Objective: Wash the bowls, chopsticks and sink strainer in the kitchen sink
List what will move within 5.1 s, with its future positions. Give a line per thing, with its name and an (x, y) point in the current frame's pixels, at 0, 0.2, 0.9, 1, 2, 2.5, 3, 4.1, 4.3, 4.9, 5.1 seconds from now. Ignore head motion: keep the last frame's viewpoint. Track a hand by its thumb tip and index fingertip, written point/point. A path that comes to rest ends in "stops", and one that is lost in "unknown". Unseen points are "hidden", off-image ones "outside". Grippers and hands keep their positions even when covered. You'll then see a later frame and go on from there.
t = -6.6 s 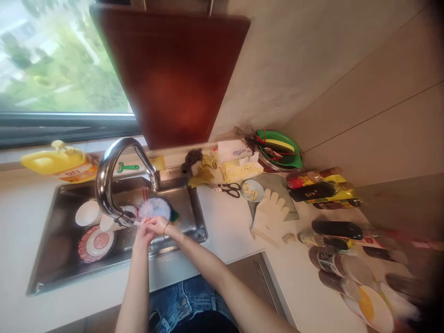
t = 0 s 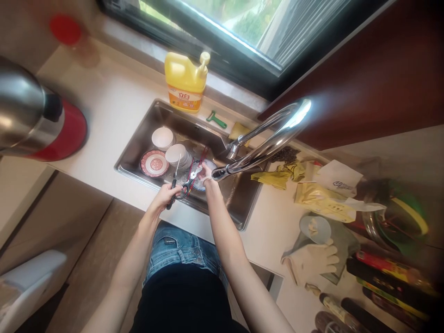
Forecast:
black-handled kitchen scissors: (179, 184) (176, 185) (205, 181) (208, 180) (230, 198) (231, 201) (224, 201) (240, 203) (241, 203) (241, 203) (236, 203)
left hand: (185, 189)/(183, 192) (182, 188)/(179, 193) (204, 173)/(208, 176) (206, 172)/(210, 175) (217, 171)/(211, 170) (209, 163)/(209, 168) (215, 179)/(214, 177) unknown

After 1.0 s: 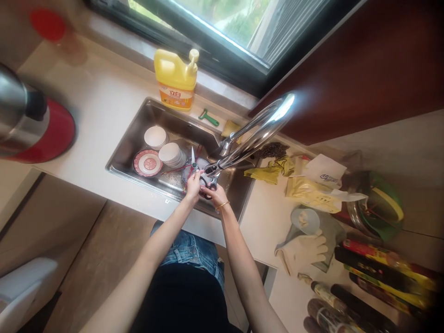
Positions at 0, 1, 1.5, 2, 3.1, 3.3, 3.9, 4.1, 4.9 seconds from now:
black-handled kitchen scissors: (201, 177) (223, 193) (225, 197) (218, 197) (234, 199) (234, 198) (234, 198) (230, 198) (213, 194)
left hand: (199, 169)/(204, 172) (210, 168)/(205, 168) (202, 161)/(203, 166) (209, 176)/(208, 174) unknown
right hand: (200, 188)/(209, 187) (218, 203)/(226, 201) (219, 207)/(226, 205) (212, 204)/(219, 202) (229, 209)/(234, 209) (228, 207)/(234, 207) (227, 205)/(232, 206) (223, 204)/(229, 206) (208, 199)/(216, 201)

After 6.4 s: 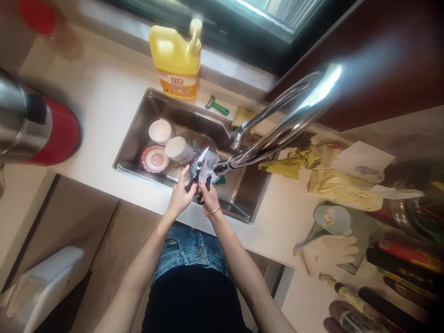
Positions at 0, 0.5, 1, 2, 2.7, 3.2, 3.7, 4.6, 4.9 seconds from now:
black-handled kitchen scissors: (200, 173) (180, 164) (170, 159) (176, 159) (184, 159) (228, 185) (232, 186) (247, 189) (247, 189)
left hand: (196, 185)/(188, 166) (166, 187)/(176, 168) (157, 191)/(167, 167) (160, 196)/(171, 172) (179, 178)/(184, 161) (213, 180)/(221, 173) (202, 185)/(210, 170) (179, 198)/(193, 199) (176, 199)/(189, 205)
right hand: (198, 180)/(201, 186) (168, 174)/(170, 169) (160, 172)/(164, 169) (166, 166)/(166, 171) (179, 163)/(176, 164) (221, 183)/(225, 187) unknown

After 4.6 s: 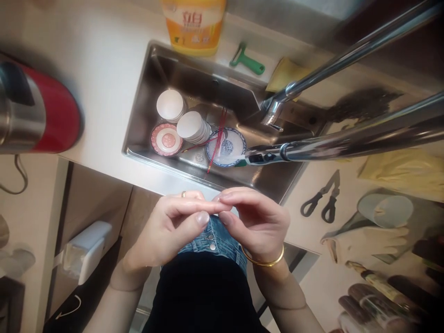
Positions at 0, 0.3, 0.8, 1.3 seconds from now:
left hand: (210, 214)/(228, 210) (206, 216)/(223, 220) (206, 220)/(221, 226) (218, 223)/(237, 229)
right hand: (217, 213)/(220, 204) (207, 219)/(210, 214) (207, 222)/(211, 219) (219, 218)/(223, 217)

